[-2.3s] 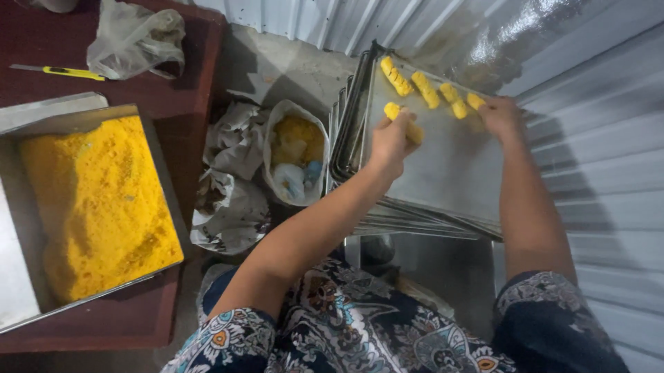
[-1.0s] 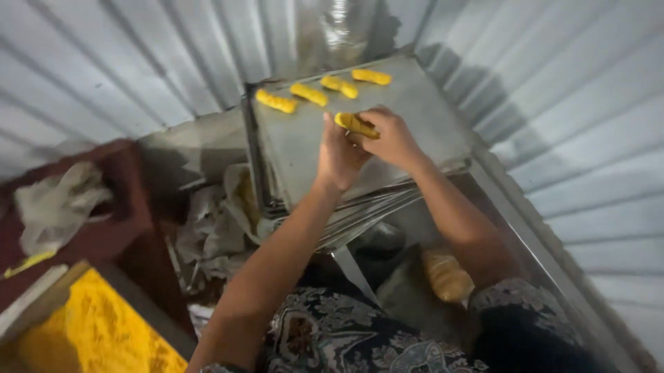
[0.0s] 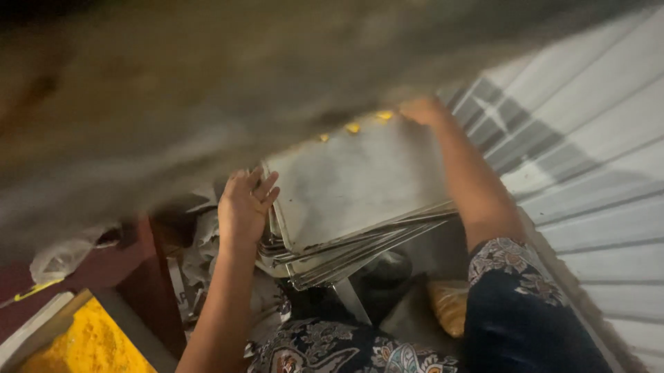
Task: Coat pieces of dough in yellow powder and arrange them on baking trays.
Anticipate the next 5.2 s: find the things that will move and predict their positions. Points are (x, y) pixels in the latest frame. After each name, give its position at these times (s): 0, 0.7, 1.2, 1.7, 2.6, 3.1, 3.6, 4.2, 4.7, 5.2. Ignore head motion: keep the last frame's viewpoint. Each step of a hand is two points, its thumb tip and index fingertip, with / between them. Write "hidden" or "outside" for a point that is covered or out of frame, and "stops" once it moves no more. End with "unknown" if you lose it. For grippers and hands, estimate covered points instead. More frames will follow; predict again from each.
left hand: (239, 174)/(241, 165) (189, 236)/(188, 220) outside outside outside outside outside outside outside outside
right hand: (398, 112)/(401, 98) (309, 109)/(314, 103) outside outside outside outside outside outside outside outside

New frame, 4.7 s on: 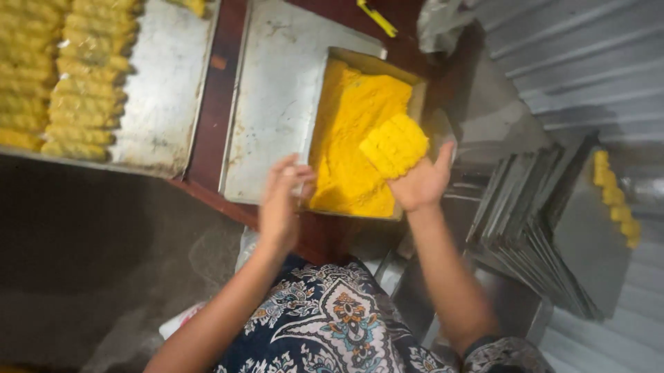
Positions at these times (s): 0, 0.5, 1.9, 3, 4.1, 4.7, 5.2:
bunch of scored yellow dough sticks: (394, 146) (414, 164) (349, 147) (461, 193) (535, 222) (526, 216) (522, 202)
yellow dough stick: hidden hidden hidden hidden hidden (590, 249) (573, 238)
left hand: (290, 169)/(298, 157) (398, 158)/(415, 147) (370, 166)/(365, 149) (490, 208)/(486, 190) (561, 231)/(558, 224) (557, 226)/(555, 219) (555, 213)/(551, 204)
right hand: (447, 139)/(394, 123) (469, 176)/(438, 143) (370, 158)/(373, 133) (543, 220)/(549, 217) (574, 242)/(571, 236) (565, 236)/(569, 228) (545, 241)/(553, 240)

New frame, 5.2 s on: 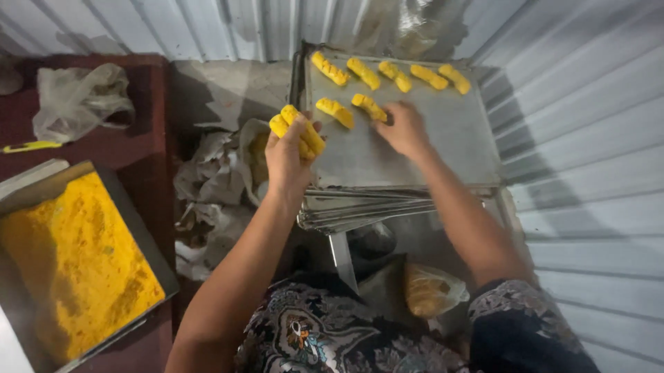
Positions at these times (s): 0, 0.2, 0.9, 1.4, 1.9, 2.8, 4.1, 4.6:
bunch of scored yellow dough sticks: (297, 133) (305, 138) (370, 139) (362, 138) (357, 135) (422, 97) hidden hidden
left hand: (300, 121)/(297, 115) (307, 124)/(307, 116) (354, 120)/(366, 118) (353, 119)/(357, 117) (345, 117)/(356, 115) (339, 117)/(344, 117) outside outside
right hand: (376, 127)/(387, 116) (376, 127)/(378, 110) (389, 125)/(386, 117) (402, 105)/(403, 107) (412, 122)/(413, 93) (421, 106)/(425, 94) (150, 259)/(137, 234) outside

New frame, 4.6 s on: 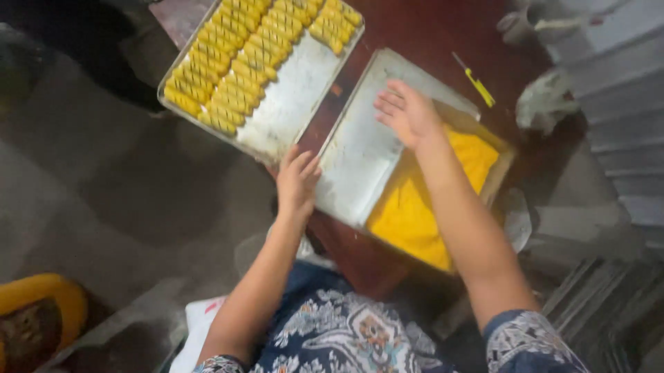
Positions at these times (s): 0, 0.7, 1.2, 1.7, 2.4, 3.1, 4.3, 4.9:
bunch of scored yellow dough sticks: (335, 25) (335, 25) (339, 109) (336, 113) (328, 133) (382, 207) (433, 211) (447, 206)
left hand: (301, 160)/(294, 148) (331, 109)/(328, 105) (320, 105)/(328, 104) (320, 122)/(324, 121) (260, 190)/(263, 182) (254, 211)/(259, 203) (410, 200)/(429, 208) (380, 190)/(383, 186)
right hand: (401, 87)/(388, 87) (341, 84)/(341, 89) (341, 84)/(339, 86) (343, 89)/(338, 85) (369, 133)/(363, 126) (399, 220)/(398, 201) (507, 214)/(462, 190) (499, 204)/(468, 184)

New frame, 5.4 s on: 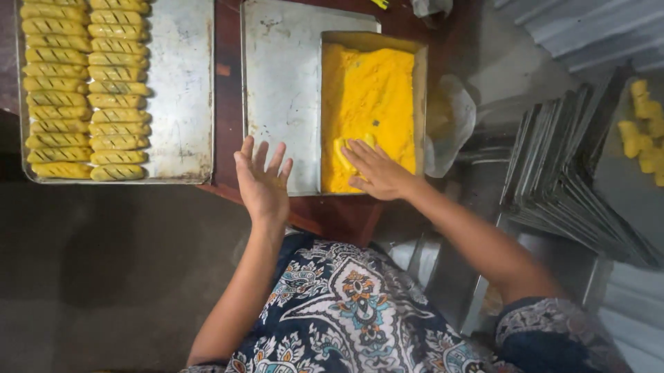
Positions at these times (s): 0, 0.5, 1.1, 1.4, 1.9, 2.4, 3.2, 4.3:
bunch of scored yellow dough sticks: (355, 152) (381, 138) (412, 135) (421, 141) (424, 157) (466, 182) (523, 210) (571, 214)
left hand: (235, 159)/(248, 139) (274, 144)/(294, 129) (371, 127)/(401, 118) (415, 148)/(413, 126) (431, 165)/(422, 137) (473, 186)/(470, 163) (530, 215)/(526, 191) (591, 222)/(587, 207)
right hand: (348, 183)/(343, 148) (433, 114)/(382, 118) (459, 149)/(436, 117) (468, 150)/(455, 133) (451, 157)/(449, 133) outside (650, 248)/(663, 245) (591, 219)/(585, 206)

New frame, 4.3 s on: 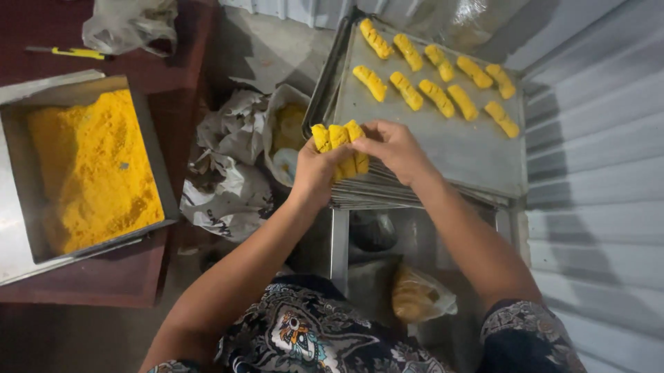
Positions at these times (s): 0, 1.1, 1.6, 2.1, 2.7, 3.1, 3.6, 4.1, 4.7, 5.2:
bunch of scored yellow dough sticks: (339, 148) (339, 149) (368, 148) (347, 152) (390, 152) (443, 133) hidden hidden hidden hidden
left hand: (350, 145)/(345, 134) (327, 137)/(340, 132) (358, 134)/(367, 133) (341, 139)/(348, 134) (365, 137)/(394, 140) (341, 143)/(359, 138) (221, 199)/(247, 178) (67, 299)/(35, 289) outside outside
right hand: (360, 141)/(355, 132) (364, 145)/(369, 115) (390, 139)/(392, 126) (402, 142)/(410, 114) (387, 163)/(395, 139) (444, 139)/(450, 128) (436, 148)/(438, 122) (217, 216)/(204, 190) outside outside

